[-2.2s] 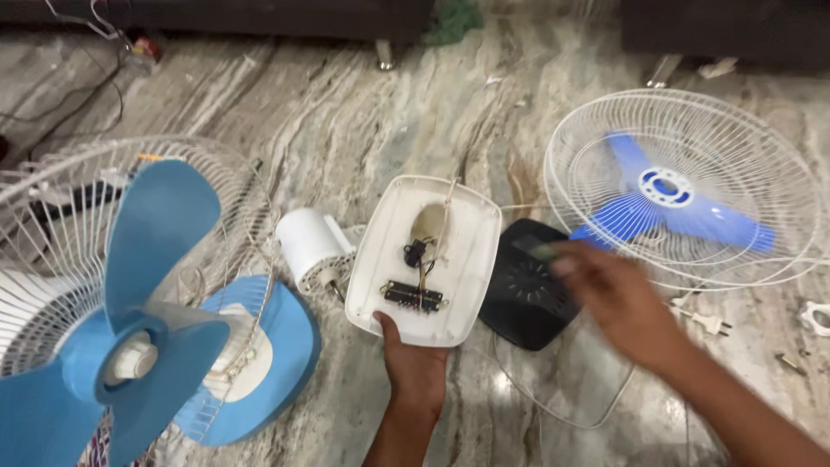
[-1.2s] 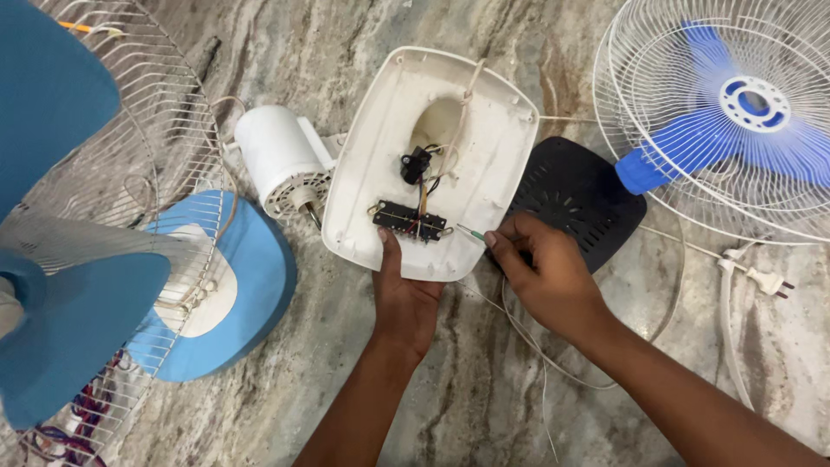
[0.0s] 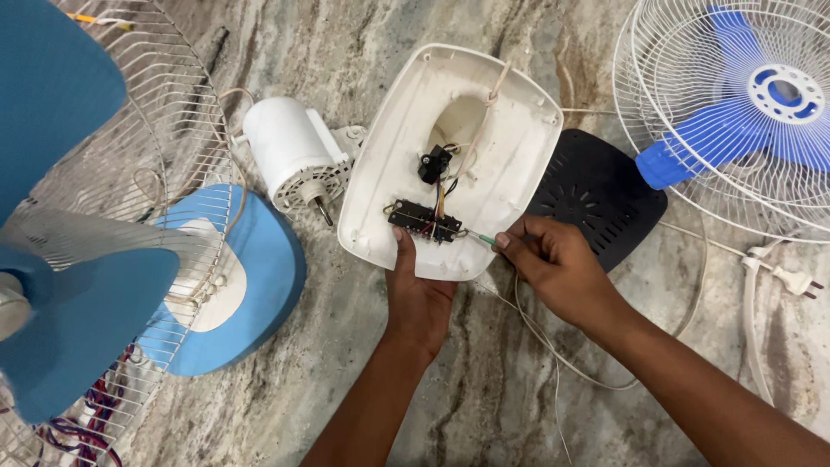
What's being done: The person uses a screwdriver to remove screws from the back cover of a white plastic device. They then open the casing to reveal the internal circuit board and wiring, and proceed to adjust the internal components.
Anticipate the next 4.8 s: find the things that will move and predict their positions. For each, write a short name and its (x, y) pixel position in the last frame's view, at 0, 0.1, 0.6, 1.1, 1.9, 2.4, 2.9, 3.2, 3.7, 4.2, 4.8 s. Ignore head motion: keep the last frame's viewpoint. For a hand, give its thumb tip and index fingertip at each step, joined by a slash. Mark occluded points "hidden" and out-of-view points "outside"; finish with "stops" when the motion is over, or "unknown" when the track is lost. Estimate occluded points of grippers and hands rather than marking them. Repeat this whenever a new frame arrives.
white plastic fan base: (450, 162) (450, 163) (449, 163) (486, 179) (507, 176) (502, 181) (499, 185) (498, 183) (477, 173) stops
green-handled screwdriver: (494, 241) (494, 242) (493, 245) (495, 232) (526, 214) (530, 212) (533, 204) (528, 208) (518, 224) (531, 188) (529, 193)
switch board with blue buttons: (425, 222) (425, 221) (424, 220) (458, 230) (491, 225) (492, 223) (494, 221) (490, 228) (480, 233) (474, 234) (482, 234)
left hand: (395, 229)/(417, 216) (395, 228)/(416, 214) (396, 228)/(416, 212) (434, 232)/(442, 222) (479, 262)/(467, 229) (468, 257)/(457, 221) (466, 253)/(457, 216) (457, 251)/(451, 224) (432, 263)/(424, 222) (430, 266)/(422, 226) (436, 270)/(424, 223)
right hand: (500, 240)/(496, 252) (500, 240)/(496, 253) (500, 239)/(494, 255) (491, 239)/(484, 225) (481, 249)/(497, 206) (495, 241)/(499, 215) (500, 233)/(501, 216) (502, 237)/(500, 231) (486, 257)/(486, 225) (539, 195)/(535, 191) (533, 206)/(534, 192)

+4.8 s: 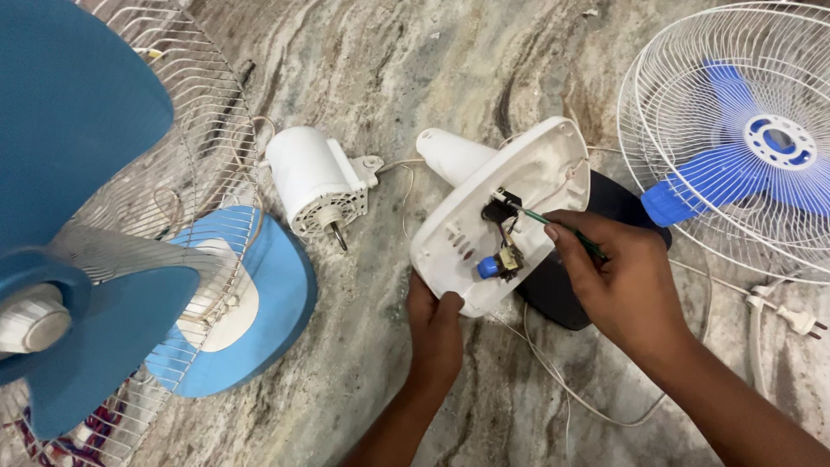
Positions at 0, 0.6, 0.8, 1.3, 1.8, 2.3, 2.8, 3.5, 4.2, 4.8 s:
white plastic fan base: (499, 210) (499, 216) (504, 222) (504, 221) (502, 226) stops
green-handled screwdriver: (552, 226) (546, 231) (547, 236) (532, 243) (532, 252) stops
switch board with blue buttons: (502, 263) (502, 267) (506, 275) (508, 298) (482, 303) (483, 300) (482, 298) (480, 301) (490, 304) (488, 305)
left hand: (456, 297)/(445, 251) (453, 301)/(442, 248) (460, 292)/(453, 254) (471, 257)/(459, 223) (467, 256)/(459, 237) (469, 253)/(458, 237) (468, 253)/(459, 236) (464, 254)/(455, 238) (433, 248)/(435, 240) (434, 250)/(434, 242)
right hand: (557, 239)/(556, 225) (555, 237)/(552, 236) (556, 237)/(538, 247) (539, 253)/(526, 252) (538, 263)/(533, 256) (540, 264)/(535, 244) (537, 259)/(525, 269) (536, 262)/(536, 252) stops

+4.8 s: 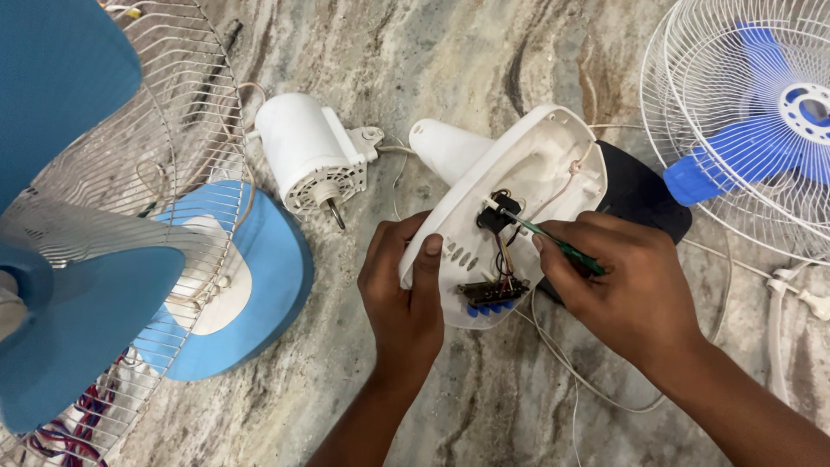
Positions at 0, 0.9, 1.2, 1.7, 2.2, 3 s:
left hand: (434, 234)/(434, 223) (444, 236)/(443, 222) (448, 237)/(446, 225) (459, 243)/(454, 226) stops
right hand: (547, 249)/(546, 229) (542, 250)/(544, 236) (553, 238)/(532, 261) (545, 243)/(519, 265) (555, 269)/(542, 230) (535, 248)/(515, 263)

